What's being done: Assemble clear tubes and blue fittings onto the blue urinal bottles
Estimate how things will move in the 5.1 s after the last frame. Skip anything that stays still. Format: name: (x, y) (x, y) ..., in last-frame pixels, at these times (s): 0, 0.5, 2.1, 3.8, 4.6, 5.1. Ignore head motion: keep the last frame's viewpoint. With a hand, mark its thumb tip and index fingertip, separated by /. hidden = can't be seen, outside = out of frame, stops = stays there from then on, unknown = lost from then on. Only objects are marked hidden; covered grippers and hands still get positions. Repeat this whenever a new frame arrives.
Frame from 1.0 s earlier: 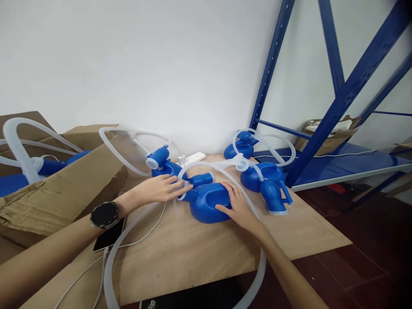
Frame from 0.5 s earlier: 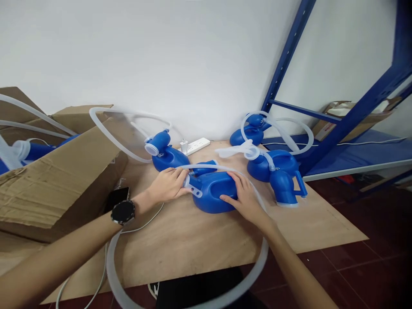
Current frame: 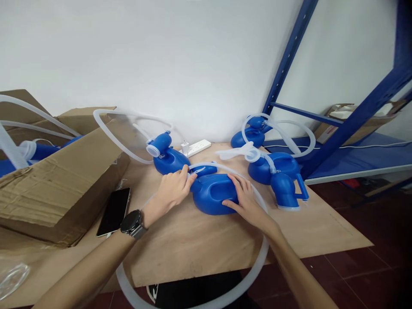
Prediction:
blue urinal bottle: (214, 194) (215, 194) (217, 200) (236, 187) (211, 199) (213, 202)
clear corrugated tube with cap: (132, 296) (147, 304) outside (123, 199) (128, 168) (136, 220)
blue funnel fitting with handle: (205, 170) (205, 170) (205, 170) (181, 188) (199, 146) (215, 159)
left hand: (193, 172)/(188, 174) (200, 173)/(200, 178) (196, 184)/(196, 172) (113, 127)/(109, 122) outside (133, 130)/(127, 116)
right hand: (222, 199)/(227, 174) (218, 199)/(223, 174) (199, 179)/(214, 185) (243, 170)/(240, 168) (209, 181)/(203, 177) (223, 180)/(231, 159)

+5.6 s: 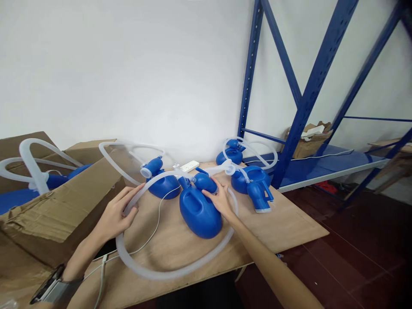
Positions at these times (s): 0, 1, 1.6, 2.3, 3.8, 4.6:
blue urinal bottle: (200, 212) (200, 212) (200, 213) (197, 214) (204, 180) (208, 169)
clear corrugated tube with cap: (132, 264) (141, 275) (143, 276) (137, 277) (161, 186) (188, 174)
blue funnel fitting with handle: (205, 183) (215, 172) (206, 174) (193, 183) (204, 159) (205, 152)
left hand: (136, 203)/(144, 184) (196, 181)/(196, 172) (192, 180)/(190, 186) (178, 191)/(175, 195) (158, 265)/(163, 235) (161, 168)/(147, 163)
right hand: (203, 190)/(211, 177) (223, 193)/(238, 171) (205, 224)/(211, 200) (203, 225)/(208, 200) (206, 184)/(215, 175) (205, 174)/(216, 168)

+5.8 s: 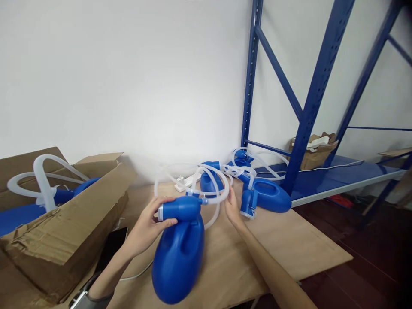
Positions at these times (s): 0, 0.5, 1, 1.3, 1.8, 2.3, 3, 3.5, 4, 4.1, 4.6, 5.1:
blue urinal bottle: (178, 257) (197, 271) (204, 276) (202, 270) (204, 267) (212, 267) (209, 269) (206, 264) stops
blue funnel fitting with handle: (181, 209) (196, 220) (200, 220) (200, 215) (200, 213) (208, 210) (196, 214) (172, 223) (170, 226) (169, 226) (167, 223) (160, 226)
clear corrugated tube with cap: (216, 176) (230, 175) (219, 172) (219, 172) (219, 172) (219, 172) (219, 172) (214, 169) (213, 170) (213, 170) (210, 172) (204, 172)
clear lid with strap: (160, 213) (175, 222) (175, 225) (168, 242) (166, 247) (164, 254) stops
white plastic ring: hidden hidden (182, 223) (182, 216) (181, 216) (166, 226) (182, 245) stops
left hand: (177, 216)/(175, 200) (191, 227)/(184, 207) (185, 229)/(183, 210) (174, 239)/(172, 233) (187, 227)/(188, 224) (171, 228)/(172, 235) (187, 214)/(182, 202) (164, 227)/(159, 212) (164, 226)/(159, 217) (162, 223)/(156, 216) (158, 213)/(153, 220) (146, 218)/(140, 227)
right hand: (222, 192)/(225, 183) (213, 238)/(222, 213) (205, 221)/(213, 208) (206, 216)/(213, 205) (204, 215)/(212, 201) (211, 214)/(219, 200) (205, 222)/(212, 203) (205, 215)/(202, 202) (191, 202)/(188, 211) (192, 201)/(187, 209) (191, 204)/(186, 203) (203, 193)/(196, 181)

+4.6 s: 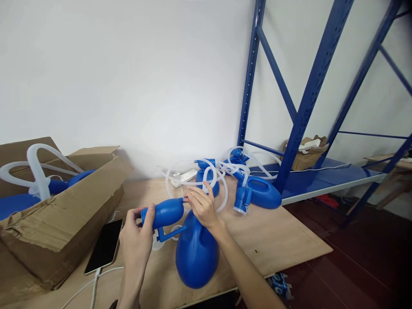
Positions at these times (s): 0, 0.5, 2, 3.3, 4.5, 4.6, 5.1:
blue urinal bottle: (197, 251) (197, 251) (197, 251) (195, 246) (192, 254) (194, 254) (206, 260)
blue funnel fitting with handle: (164, 214) (156, 217) hidden (152, 216) stops
clear corrugated tube with cap: (206, 167) (201, 167) (197, 164) hidden (218, 170) stops
left hand: (155, 204)/(149, 212) (143, 209)/(137, 218) unknown
right hand: (187, 197)/(182, 196) (199, 187)/(192, 176) (182, 189)/(183, 180) (200, 199)/(203, 189) (193, 210)/(192, 201) (194, 210)/(192, 201) (193, 219)/(187, 208)

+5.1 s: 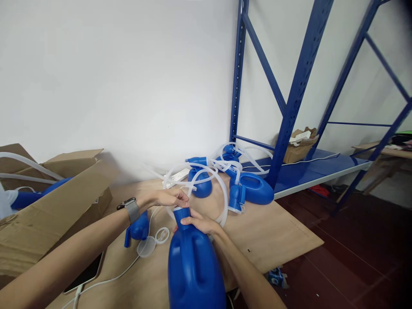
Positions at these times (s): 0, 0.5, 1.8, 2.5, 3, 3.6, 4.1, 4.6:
blue urinal bottle: (194, 268) (199, 260) (180, 257) (186, 239) (187, 246) stops
clear corrugated tube with cap: (207, 170) (199, 169) stops
white plastic ring: (162, 235) (162, 235) (162, 235) (151, 251) (140, 273) (137, 275) (144, 231) (146, 231)
left hand: (190, 202)/(180, 204) (160, 202)/(153, 210) (183, 297)/(167, 258) (156, 250)/(157, 237) (148, 249)/(156, 240) (139, 279)/(149, 261) (152, 229)/(155, 218) (155, 234)/(157, 219)
right hand: (181, 223)/(177, 211) (195, 204)/(193, 186) (165, 206)/(170, 196) (164, 228)/(162, 213) (164, 242)/(160, 221) (164, 242)/(164, 219) (171, 243)/(169, 220) (171, 243)/(171, 220)

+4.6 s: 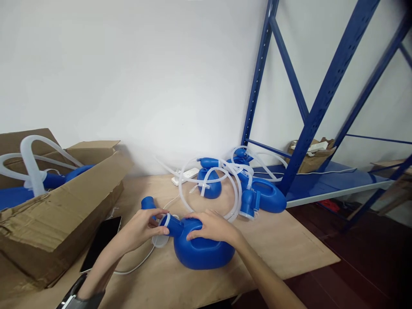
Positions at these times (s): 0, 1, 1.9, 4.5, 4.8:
blue urinal bottle: (203, 245) (203, 246) (209, 251) (194, 248) (194, 248)
clear lid with strap: (160, 240) (160, 240) (160, 237) (139, 239) (139, 239)
white plastic ring: (165, 223) (165, 222) (175, 211) (155, 233) (155, 233)
left hand: (170, 228)/(170, 214) (179, 200)/(184, 213) (159, 247)/(164, 242) (143, 207)/(146, 204) (142, 202)/(141, 208)
right hand: (184, 239)/(184, 216) (183, 239)/(181, 218) (195, 234)/(192, 216) (231, 226)/(225, 219) (216, 222)/(210, 213)

